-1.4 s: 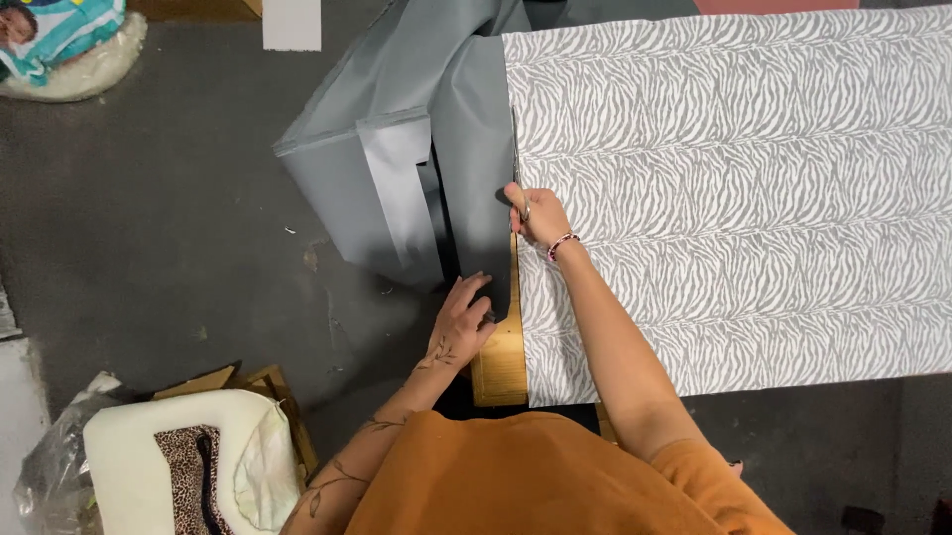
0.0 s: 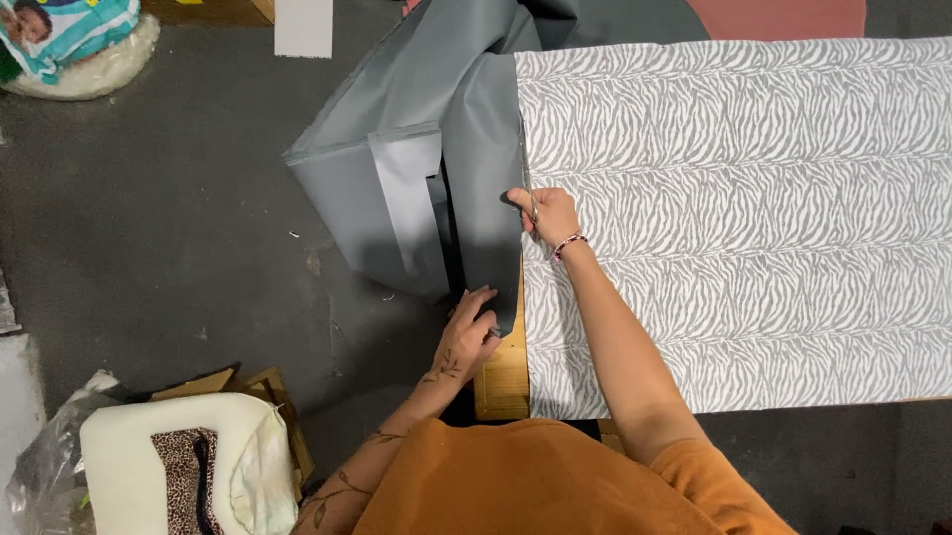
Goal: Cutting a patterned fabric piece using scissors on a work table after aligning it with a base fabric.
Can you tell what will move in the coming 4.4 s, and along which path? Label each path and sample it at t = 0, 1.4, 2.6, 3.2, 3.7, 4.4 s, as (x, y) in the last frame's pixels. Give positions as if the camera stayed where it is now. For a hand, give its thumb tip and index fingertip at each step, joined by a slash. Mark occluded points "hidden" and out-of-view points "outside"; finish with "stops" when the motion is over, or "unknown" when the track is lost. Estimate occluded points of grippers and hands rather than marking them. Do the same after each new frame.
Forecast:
metal scissors: (528, 178) (524, 138) (806, 363) (884, 401) (889, 403) (880, 379)
zebra-print fabric: (751, 226) (751, 226) (759, 260) (719, 225) (720, 243) (721, 241)
large gray fabric: (443, 160) (440, 159) (459, 162) (478, 129) (482, 183) (496, 198)
left hand: (498, 325)/(493, 325) (490, 326)/(487, 334) (501, 329)/(494, 326) (463, 340)/(437, 330) (450, 356)/(430, 375) (477, 365)/(464, 377)
right hand: (504, 188)/(526, 224) (505, 139)/(522, 184) (772, 345)/(775, 365) (822, 372)/(843, 410) (818, 380)/(842, 414) (821, 389)/(856, 411)

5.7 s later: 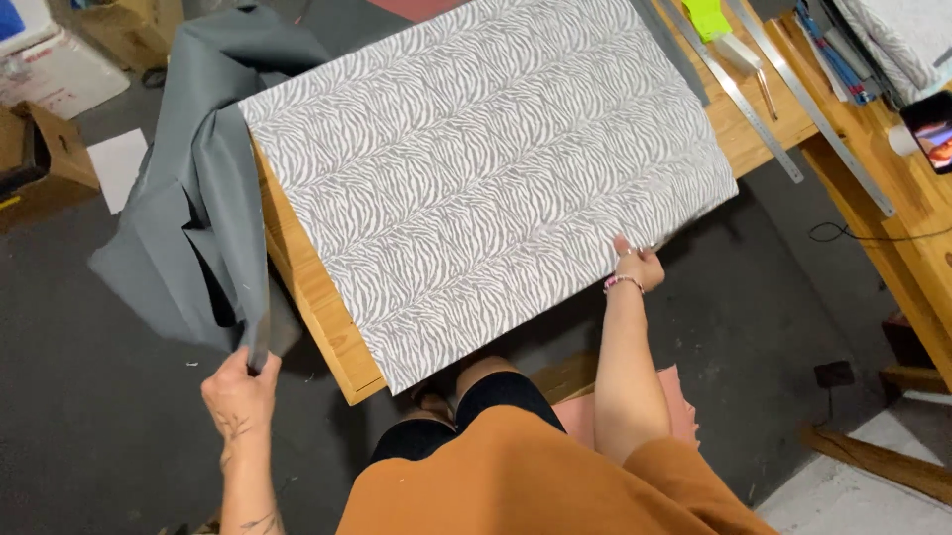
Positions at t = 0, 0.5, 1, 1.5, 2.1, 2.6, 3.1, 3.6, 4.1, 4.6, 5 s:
metal scissors: (665, 238) (676, 227) (629, 207) (251, 172) (227, 142) (226, 137) (228, 137) (231, 142) (503, 168) (604, 157) (679, 140)
zebra-print fabric: (491, 175) (494, 166) (494, 151) (491, 137) stops
large gray fabric: (196, 193) (163, 170) (169, 185) (175, 180) (201, 189) (201, 181) (197, 181) (192, 184) (370, 27) stops
left hand: (266, 357)/(253, 380) (251, 373)/(238, 351) (290, 363)/(272, 345) (292, 374)/(277, 366) (294, 370)/(286, 361) (295, 370)/(290, 356) (296, 364)/(289, 357) (297, 362)/(288, 355) (330, 372)/(317, 351) (559, 170)/(563, 159) (619, 145)/(625, 119)
right hand: (615, 237)/(638, 248) (618, 233)/(636, 246) (592, 226)/(608, 250) (249, 187)/(282, 230) (215, 151)/(247, 177) (213, 149)/(245, 174) (215, 153)/(248, 174) (219, 157)/(253, 178) (482, 188)/(504, 200) (592, 177)/(604, 180) (663, 147)/(662, 162)

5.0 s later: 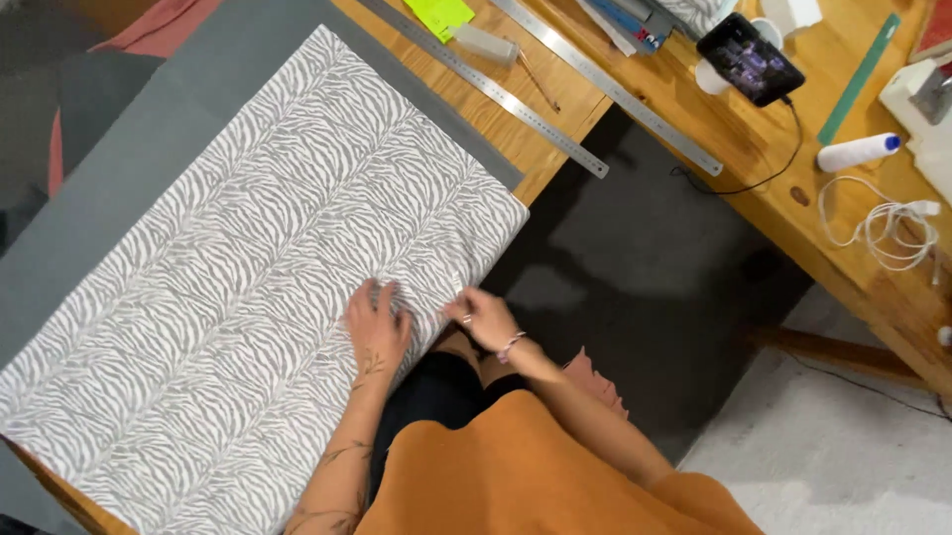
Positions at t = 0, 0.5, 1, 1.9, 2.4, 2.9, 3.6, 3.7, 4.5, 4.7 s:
metal scissors: (464, 282) (554, 231) (555, 218) (546, 214) (545, 211) (536, 211) (545, 222) hidden hidden hidden
large gray fabric: (126, 171) (126, 171) (295, 71) (308, 47) (271, 42) (271, 42) (271, 42) (211, 75) (195, 108) (219, 69)
left hand: (399, 311)/(391, 285) (503, 176)/(504, 152) (512, 194)/(514, 181) (522, 184)/(528, 176) (455, 156)/(432, 132) (464, 171)/(438, 150) (542, 179)/(526, 157) (531, 179)/(525, 169) (512, 153)/(518, 164) (520, 147)/(521, 156)
right hand: (443, 307)/(456, 310) (554, 262)/(576, 269) (567, 249)/(588, 249) (545, 237)/(569, 241) (542, 235)/(568, 239) (532, 234)/(561, 239) (536, 228)/(555, 233) (547, 229)/(555, 235) stops

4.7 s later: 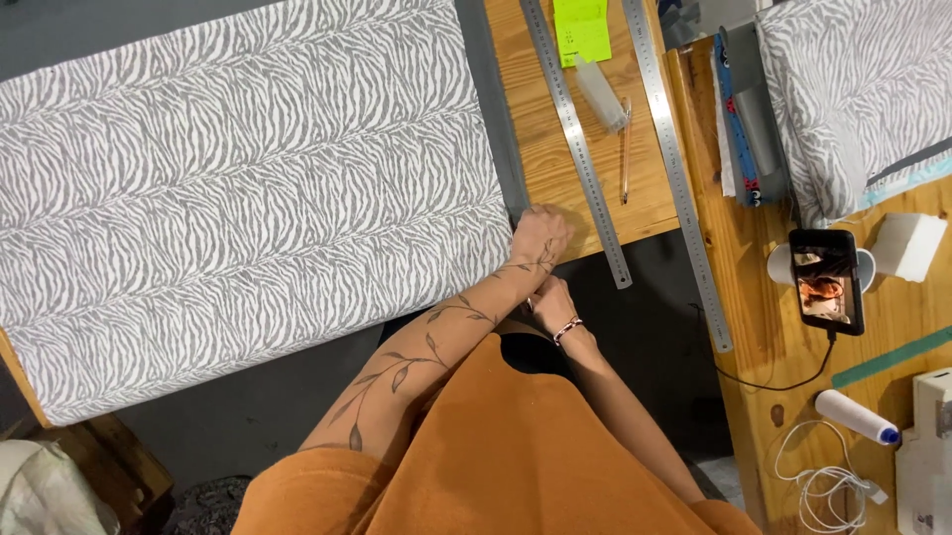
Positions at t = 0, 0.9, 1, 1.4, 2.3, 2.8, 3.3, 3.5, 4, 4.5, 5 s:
metal scissors: hidden hidden hidden (510, 218) (503, 199) (499, 193) (495, 185) (497, 186) (490, 175) (490, 166) (485, 144)
large gray fabric: (89, 30) (125, 2) outside outside outside outside outside outside outside outside hidden
left hand: (545, 208)/(543, 214) (533, 223)/(532, 222) (513, 234)/(522, 220) (501, 241)/(523, 221) (508, 230)/(521, 222) (503, 214)/(521, 231) (528, 183)/(522, 222) (550, 189)/(531, 218) (584, 247)/(598, 226) (600, 232)/(604, 230) (603, 219)/(573, 225)
right hand: (527, 292)/(528, 295) (618, 327)/(618, 328) (621, 340)/(621, 340) (619, 354)/(623, 357) (611, 328)/(622, 338) (604, 304)/(620, 319) (475, 205)/(499, 227) (471, 197)/(495, 220) (467, 184)/(492, 211) (463, 175)/(489, 204) (459, 155)/(487, 188)

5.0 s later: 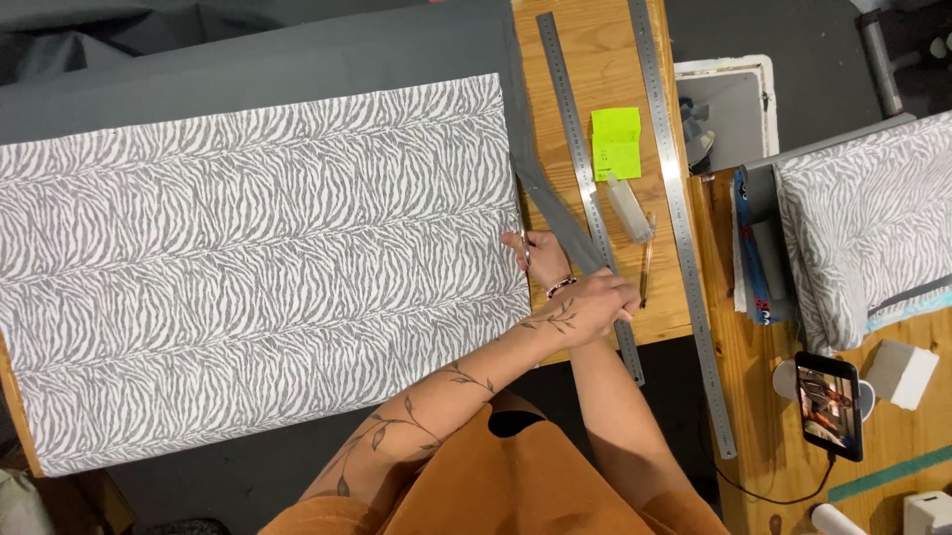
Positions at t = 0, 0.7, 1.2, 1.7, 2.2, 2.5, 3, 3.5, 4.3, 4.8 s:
metal scissors: (522, 223) (517, 193) (517, 177) (512, 160) (511, 149) (509, 144) (509, 140) (508, 141) (524, 197) (574, 294)
large gray fabric: (238, 74) (227, 74) (228, 70) (218, 70) (211, 68) (207, 63) (206, 64) (203, 62) (258, 60) (258, 60)
left hand: (637, 314)/(606, 315) (648, 321)/(622, 316) (653, 316)/(625, 310) (656, 309)/(637, 304) (656, 314)/(648, 303) (657, 315)/(645, 306) (655, 304)/(643, 300) (652, 304)/(642, 299) (593, 296)/(587, 292) (454, 324)/(435, 291)
right hand: (497, 230)/(519, 262) (494, 199)/(515, 234) (491, 180)/(511, 216) (487, 162)/(508, 197) (486, 146)/(511, 185) (485, 144)/(509, 180) (481, 139)/(507, 179) (484, 141)/(506, 179) (504, 220)/(522, 246) (542, 315)/(562, 323)

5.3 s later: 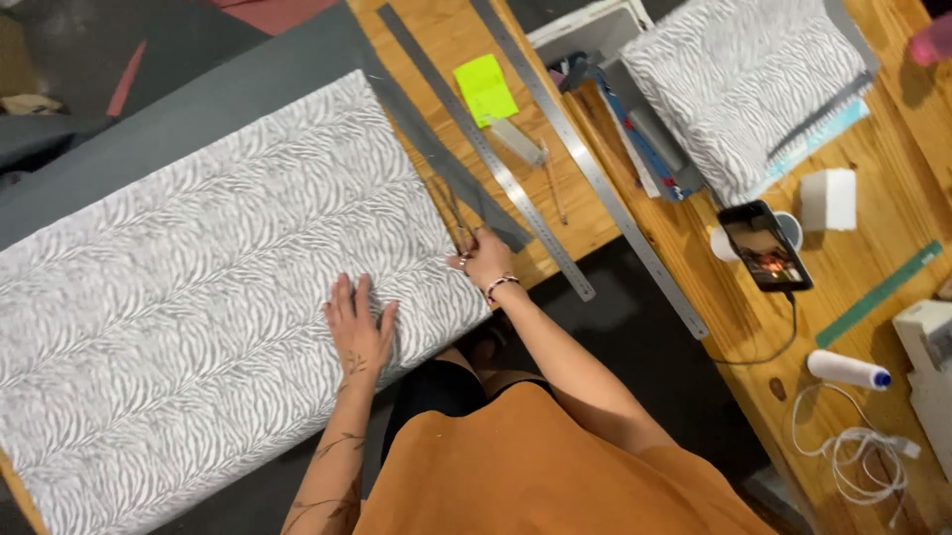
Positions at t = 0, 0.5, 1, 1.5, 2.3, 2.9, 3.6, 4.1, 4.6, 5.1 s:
metal scissors: (455, 226) (441, 235) (442, 143) (405, 57) (407, 38) (403, 41) (388, 42) (388, 48) (379, 56) (372, 58)
left hand: (395, 303)/(363, 278) (383, 299)/(355, 273) (365, 281)/(350, 272) (339, 259)/(336, 267) (331, 240)/(327, 249) (328, 234)/(325, 245) (323, 209)/(316, 217) (312, 129)/(267, 125) stops
right hand: (443, 263)/(467, 253) (452, 273)/(470, 265) (447, 173)/(468, 174) (422, 65)/(452, 64) (431, 46)/(445, 19) (426, 50)/(440, 27) (409, 52)/(422, 27) (407, 60)/(418, 36) (399, 65)/(409, 43) (387, 72)/(397, 52)

